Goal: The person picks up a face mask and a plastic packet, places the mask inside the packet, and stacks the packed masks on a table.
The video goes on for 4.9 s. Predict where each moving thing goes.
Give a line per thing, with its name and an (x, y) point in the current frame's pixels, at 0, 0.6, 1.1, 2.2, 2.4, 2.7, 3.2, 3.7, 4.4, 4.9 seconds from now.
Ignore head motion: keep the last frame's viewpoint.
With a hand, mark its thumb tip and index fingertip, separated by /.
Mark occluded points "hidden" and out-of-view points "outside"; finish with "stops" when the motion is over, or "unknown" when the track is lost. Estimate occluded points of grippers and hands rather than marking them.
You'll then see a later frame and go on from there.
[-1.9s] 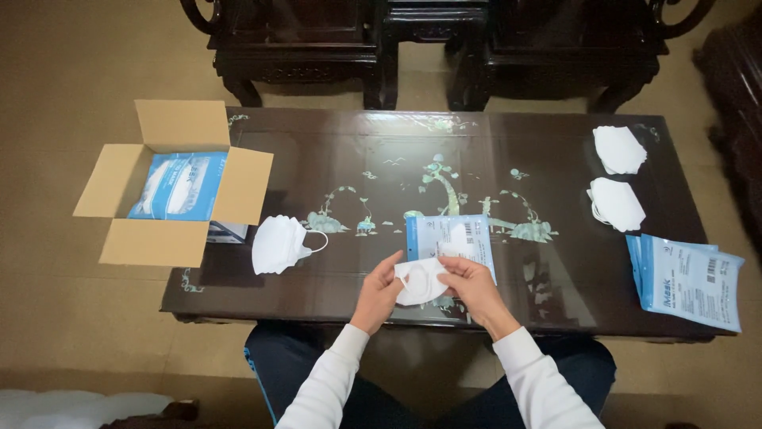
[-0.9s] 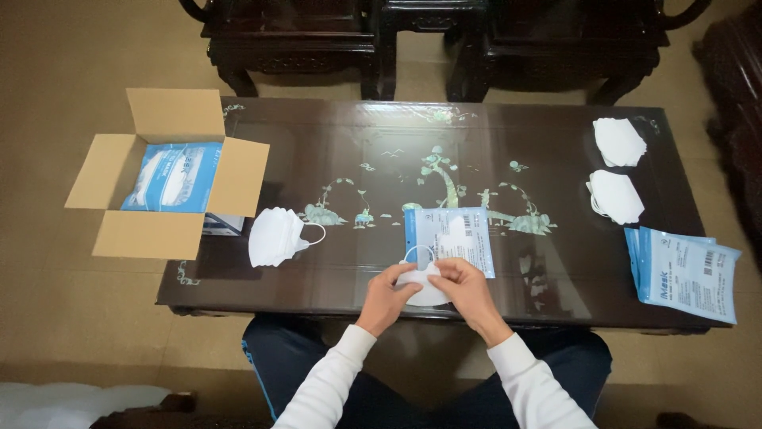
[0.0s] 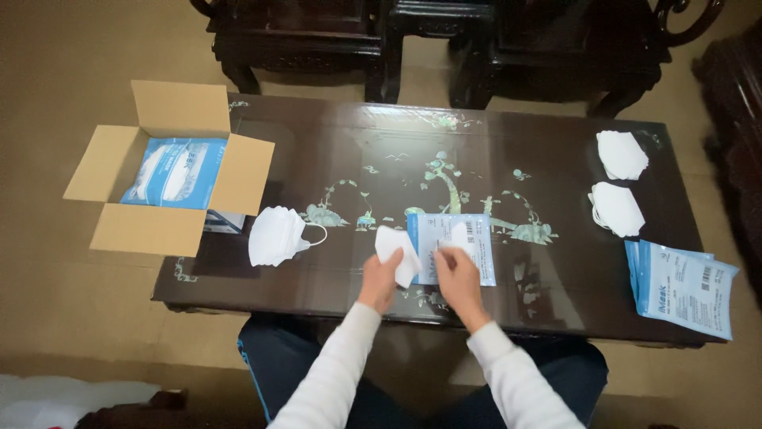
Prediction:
blue and white plastic mask packet: (451, 249) (452, 248) (452, 248) (439, 256) (436, 259) (435, 261) (430, 263) (435, 265) (440, 266) (440, 259)
white folded face mask: (398, 254) (398, 246) (398, 243) (413, 246) (411, 249) hidden hidden hidden hidden hidden
left hand: (408, 249)/(406, 252) (404, 243)/(398, 242) (405, 239)/(401, 240) (430, 251)/(423, 250) (433, 259)/(418, 251) (425, 260)/(414, 258) (434, 261)/(429, 262) (432, 266)/(429, 262) (430, 264)/(423, 263) (426, 258)/(420, 256)
right hand: (433, 257)/(437, 256) (417, 255)/(433, 247) (422, 262)/(430, 260) (424, 270)/(427, 268) (466, 261)/(491, 250) (457, 265)/(464, 255) (454, 264)/(457, 256) (458, 265)/(460, 259) (457, 263)/(457, 262) (453, 263)/(460, 255)

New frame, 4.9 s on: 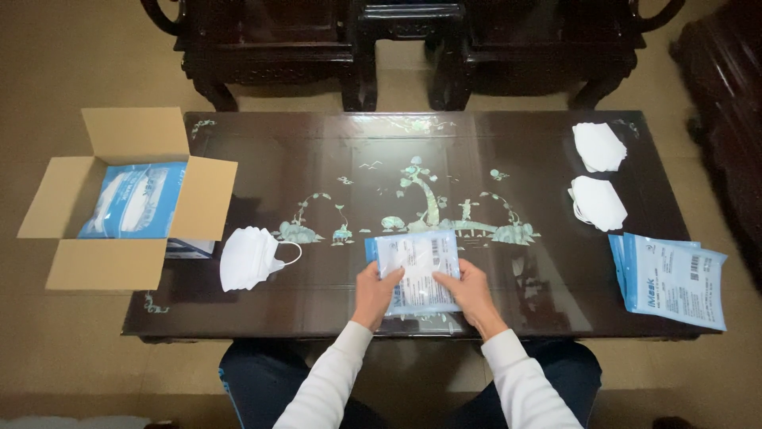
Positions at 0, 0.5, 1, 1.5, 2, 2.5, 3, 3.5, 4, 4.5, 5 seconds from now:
blue and white plastic mask packet: (414, 273) (415, 267) (409, 266) (396, 270) (410, 255) (419, 256) stops
white folded face mask: (248, 259) (248, 259) (248, 259) (248, 259) (248, 259) (248, 259) (248, 259) (250, 252) (312, 251) (410, 244) (400, 284)
left hand: (404, 270)/(399, 268) (389, 262)/(362, 238) (391, 265)/(378, 252) (400, 270)/(396, 249) (410, 269)/(394, 248) (392, 260)/(386, 244) (367, 255)/(366, 244) (244, 264)/(219, 257) (305, 259)/(303, 256) (398, 262)/(391, 256) (389, 271)/(394, 264)
right hand: (432, 273)/(439, 264) (399, 261)/(409, 233) (416, 268)/(432, 243) (403, 275)/(408, 250) (415, 265)/(420, 245) (417, 263)/(427, 241) (430, 265)/(441, 245) (427, 270)/(432, 256) (422, 267)/(436, 245) (412, 261)/(412, 263) (422, 262)/(417, 260)

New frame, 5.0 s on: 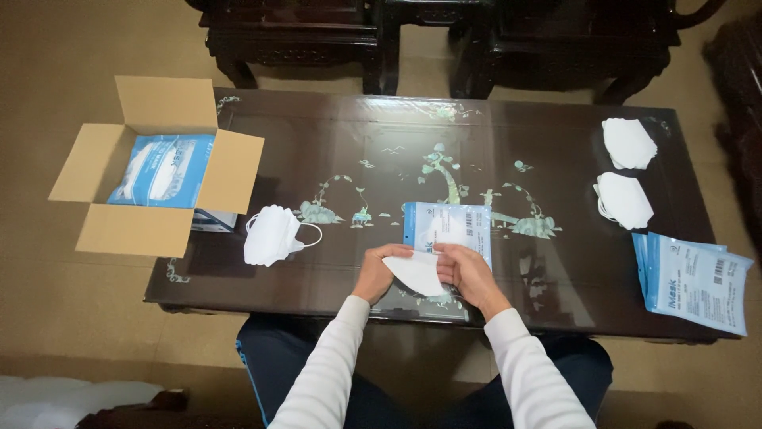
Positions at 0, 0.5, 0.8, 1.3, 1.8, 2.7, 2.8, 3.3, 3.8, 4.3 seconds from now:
blue and white plastic mask packet: (448, 240) (448, 240) (445, 241) (442, 241) (442, 238) (439, 250) (437, 250) (429, 258) stops
white folded face mask: (417, 272) (403, 262) (386, 257) (399, 246) (407, 245) (412, 257) (414, 255) hidden hidden hidden
left hand: (406, 257)/(412, 251) (409, 252)/(406, 252) (396, 250)/(394, 252) (402, 231)/(401, 235) (411, 238)/(407, 241) (418, 235)/(425, 244) (423, 239)/(426, 245) (421, 257)/(415, 253) (417, 255)/(418, 257) (424, 256)/(424, 262)
right hand: (440, 250)/(435, 248) (421, 249)/(426, 245) (408, 245)/(430, 231) (422, 258)/(429, 250) (429, 247)/(432, 252) (423, 263)/(425, 264) (420, 266)/(421, 266) (456, 252)/(463, 244) (461, 252)/(459, 250) (463, 254)/(461, 255)

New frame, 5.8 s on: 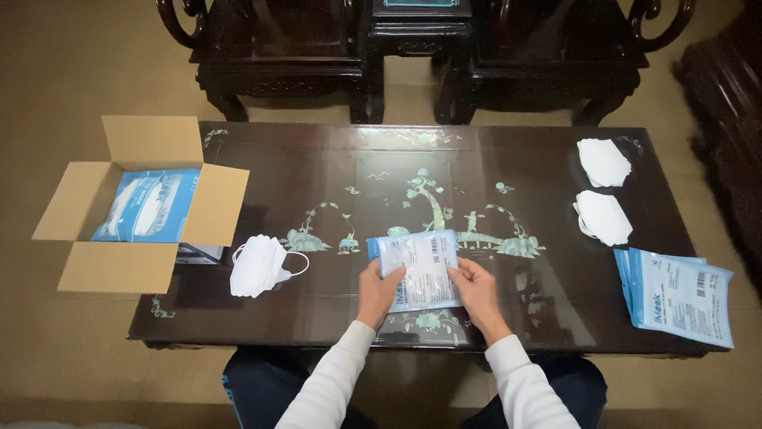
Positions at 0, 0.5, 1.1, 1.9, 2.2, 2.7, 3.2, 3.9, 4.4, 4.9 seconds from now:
blue and white plastic mask packet: (414, 272) (415, 272) (411, 267) (416, 262) (416, 262) (420, 261) (423, 259) stops
white folded face mask: (257, 266) (257, 266) (257, 266) (257, 266) (257, 266) (257, 266) (257, 266) (259, 263) (390, 298) (407, 295)
left hand: (402, 271)/(391, 264) (401, 275)/(382, 257) (398, 282)/(384, 261) (410, 273)/(408, 252) (401, 270)/(397, 255) (387, 268)/(384, 253) (272, 266)/(254, 258) (258, 267)/(257, 264) (380, 278)/(381, 272) (389, 292)/(399, 271)
right hand: (443, 269)/(445, 259) (443, 270)/(445, 257) (422, 278)/(430, 252) (412, 276)/(416, 253) (415, 276)/(424, 253) (422, 278)/(426, 264) (425, 268)/(434, 260) (424, 268)/(435, 262) (412, 275)/(411, 257) (423, 286)/(417, 270)

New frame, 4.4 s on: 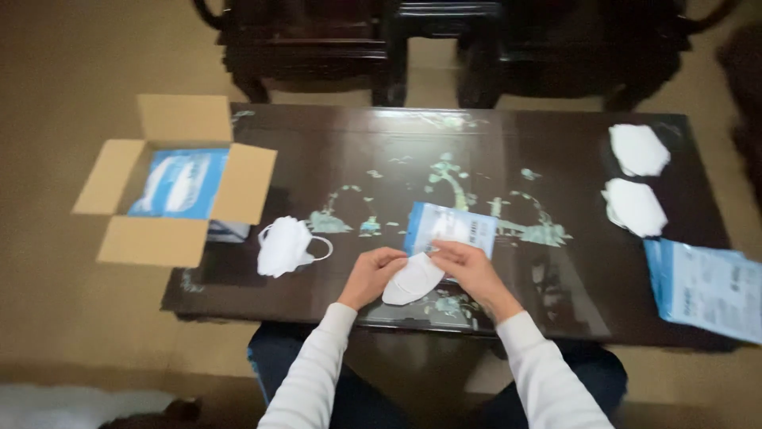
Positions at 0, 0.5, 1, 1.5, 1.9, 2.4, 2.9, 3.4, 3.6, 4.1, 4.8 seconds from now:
blue and white plastic mask packet: (451, 240) (451, 240) (451, 240) (451, 240) (451, 240) (463, 246) (471, 240) (471, 240) (473, 240) (469, 241) (471, 246)
white folded face mask: (413, 279) (430, 277) (430, 280) (426, 286) (412, 268) (404, 251) (418, 253) (419, 252) (421, 252) (429, 257) (436, 261)
left hand: (402, 259)/(403, 253) (412, 273)/(421, 253) (410, 259)/(406, 256) (426, 276)/(424, 261) (413, 258)/(414, 257) (405, 238)/(409, 240) (420, 241)/(420, 241) (421, 240)/(420, 237) (421, 240)/(418, 237) (427, 245)/(422, 244) (435, 254)/(436, 263)
right hand: (435, 258)/(435, 240) (445, 269)/(439, 253) (441, 260)/(445, 266) (435, 277)/(435, 261) (434, 267)/(431, 269) (450, 262)/(454, 256) (440, 267)/(452, 253) (441, 269)/(452, 255) (445, 267)/(451, 258) (455, 255)/(457, 255) (448, 268)/(449, 265)

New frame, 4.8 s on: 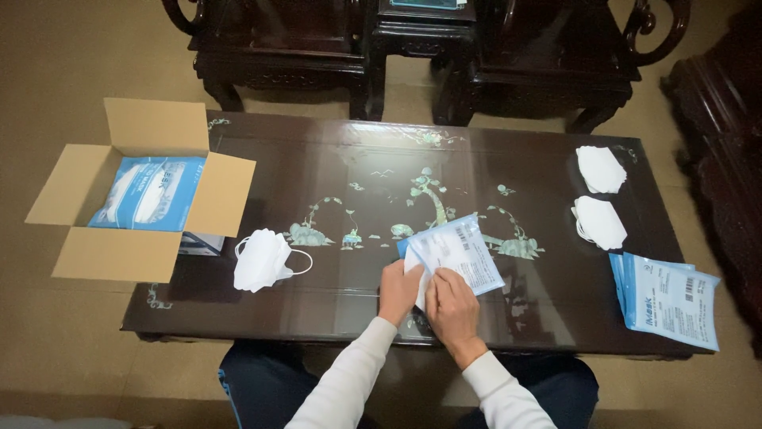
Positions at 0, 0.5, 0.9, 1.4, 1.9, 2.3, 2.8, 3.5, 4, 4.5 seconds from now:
blue and white plastic mask packet: (452, 259) (441, 262) (433, 276) (433, 283) (441, 281) (425, 282) (425, 261) (425, 263) (448, 238) (418, 255)
left hand: (417, 266)/(418, 276) (428, 263)/(428, 273) (423, 268)/(420, 267) (425, 277)/(420, 277) (400, 269)/(396, 261) (423, 286)/(411, 267) unknown
right hand: (432, 280)/(433, 277) (422, 290)/(423, 283) (459, 271)/(462, 266) (444, 286)/(450, 276) (445, 287)/(453, 277) (439, 283)/(425, 277) (443, 276)/(432, 267) (443, 275)/(440, 271) (445, 270)/(449, 271) (440, 280)/(444, 272)

